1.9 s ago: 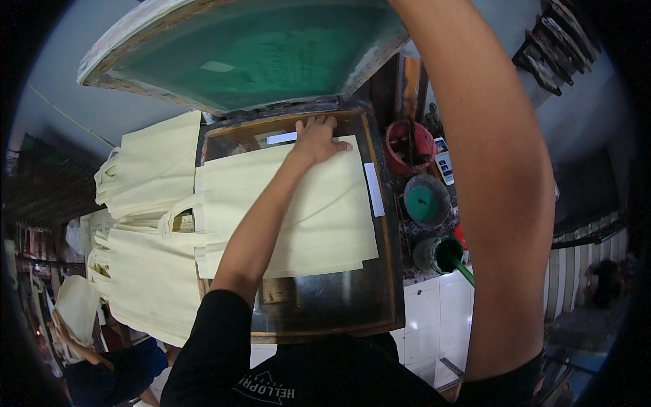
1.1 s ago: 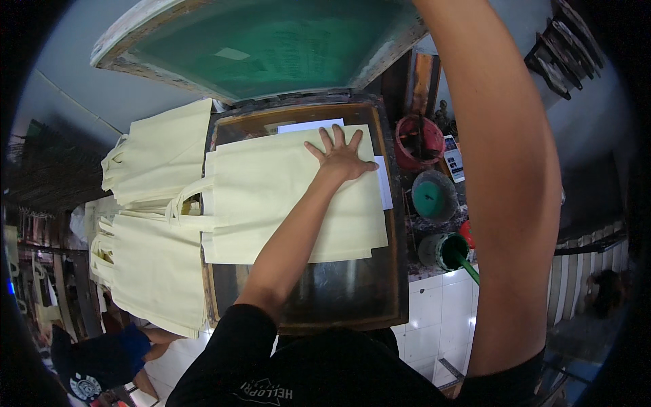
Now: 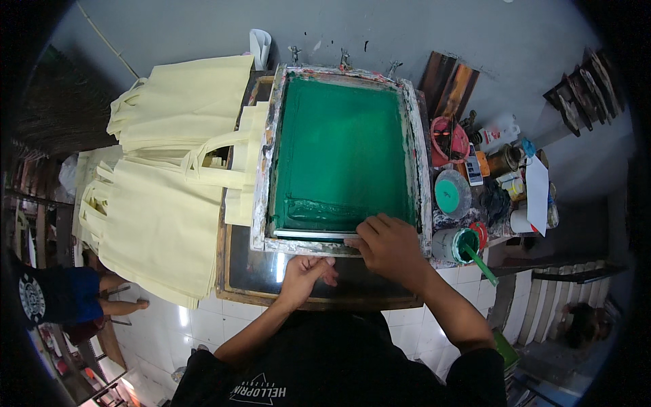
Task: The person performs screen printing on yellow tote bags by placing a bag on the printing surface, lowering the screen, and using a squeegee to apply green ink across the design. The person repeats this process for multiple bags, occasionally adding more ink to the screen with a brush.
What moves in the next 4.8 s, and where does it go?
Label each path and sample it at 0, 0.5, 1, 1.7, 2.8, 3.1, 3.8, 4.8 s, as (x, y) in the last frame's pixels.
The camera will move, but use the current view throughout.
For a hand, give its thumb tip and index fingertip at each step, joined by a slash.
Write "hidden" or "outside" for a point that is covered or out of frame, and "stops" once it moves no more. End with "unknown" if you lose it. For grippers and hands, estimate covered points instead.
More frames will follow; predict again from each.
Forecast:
screen printing frame with green mesh: (343, 155) (339, 162) (339, 158) (339, 158) (358, 32) (359, 22) (378, 20) (353, 106)
metal squeegee: (336, 235) (338, 88) (333, 94) (329, 195) hidden hidden hidden (384, 54)
pale yellow tote bag: (246, 163) (246, 163) (246, 163) (246, 163) (332, 162) (237, 173) (134, 215) hidden
pale yellow tote bag: (358, 232) (358, 232) (358, 232) (358, 232) (358, 232) (358, 232) (330, 168) (255, 132)
left hand: (329, 259)/(332, 267) (319, 261)/(331, 263) (312, 117)/(310, 104) (301, 198)/(298, 191) (257, 180)/(238, 169) (147, 178)/(134, 179) (406, 159)/(389, 120) (363, 175)/(359, 149)
right hand: (350, 238)/(364, 233) (349, 92)/(357, 84) (334, 104)/(356, 93) (339, 206)/(366, 194) outside outside outside (429, 89)/(443, 85)

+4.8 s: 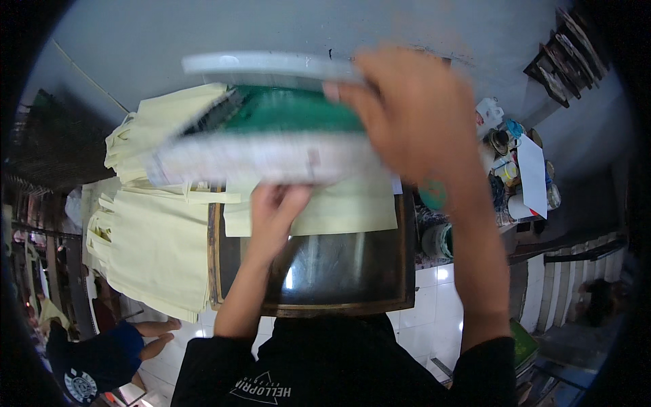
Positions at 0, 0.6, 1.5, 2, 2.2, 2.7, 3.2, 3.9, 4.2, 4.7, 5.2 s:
screen printing frame with green mesh: (295, 122) (311, 167) (311, 170) (311, 170) (311, 170) (308, 166) (296, 53) (320, 21) (329, 16) (329, 16) (320, 28)
metal squeegee: (300, 69) (310, 212) (297, 109) (302, 173) (304, 219) (313, 241) hidden hidden hidden hidden hidden
pale yellow tote bag: (317, 203) (317, 203) (317, 203) (317, 203) (317, 203) (317, 203) (310, 174) (147, 240) (126, 246) stops
pale yellow tote bag: (165, 122) (165, 122) (165, 122) (165, 122) (165, 122) (165, 122) (165, 122) (165, 122) (165, 122) (166, 121) (282, 178)
left hand: (318, 186)/(317, 161) (309, 269)/(315, 275) (278, 123)/(274, 111) (278, 176)/(275, 168) (278, 222)/(276, 214) (267, 262)/(214, 223) (249, 198)/(225, 176) (92, 226)/(80, 221) (202, 172)/(196, 154) (158, 137)/(155, 131) (342, 242)/(350, 226)
right hand: (352, 92)/(370, 83) (322, 217)/(340, 208) (306, 119)/(332, 109) (312, 181)/(340, 169) (315, 225)/(343, 213) (349, 242)/(346, 229) outside outside outside outside outside

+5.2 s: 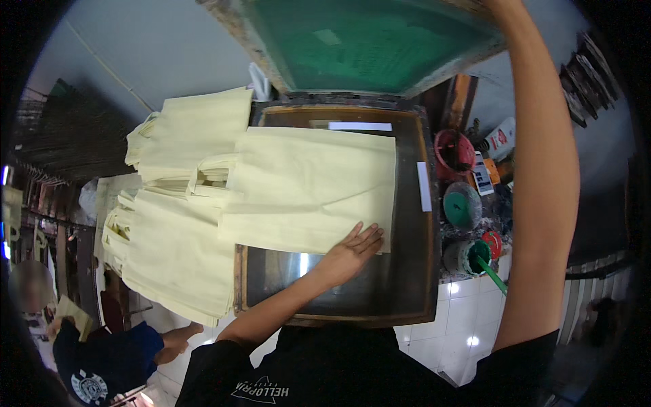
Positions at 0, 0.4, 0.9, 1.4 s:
screen printing frame with green mesh: (361, 43) (349, 43) (344, 40) (349, 45)
pale yellow tote bag: (313, 189) (338, 193) stops
left hand: (369, 255)/(378, 240) (410, 209)/(409, 183) (413, 174)/(399, 140) (416, 173)/(399, 138)

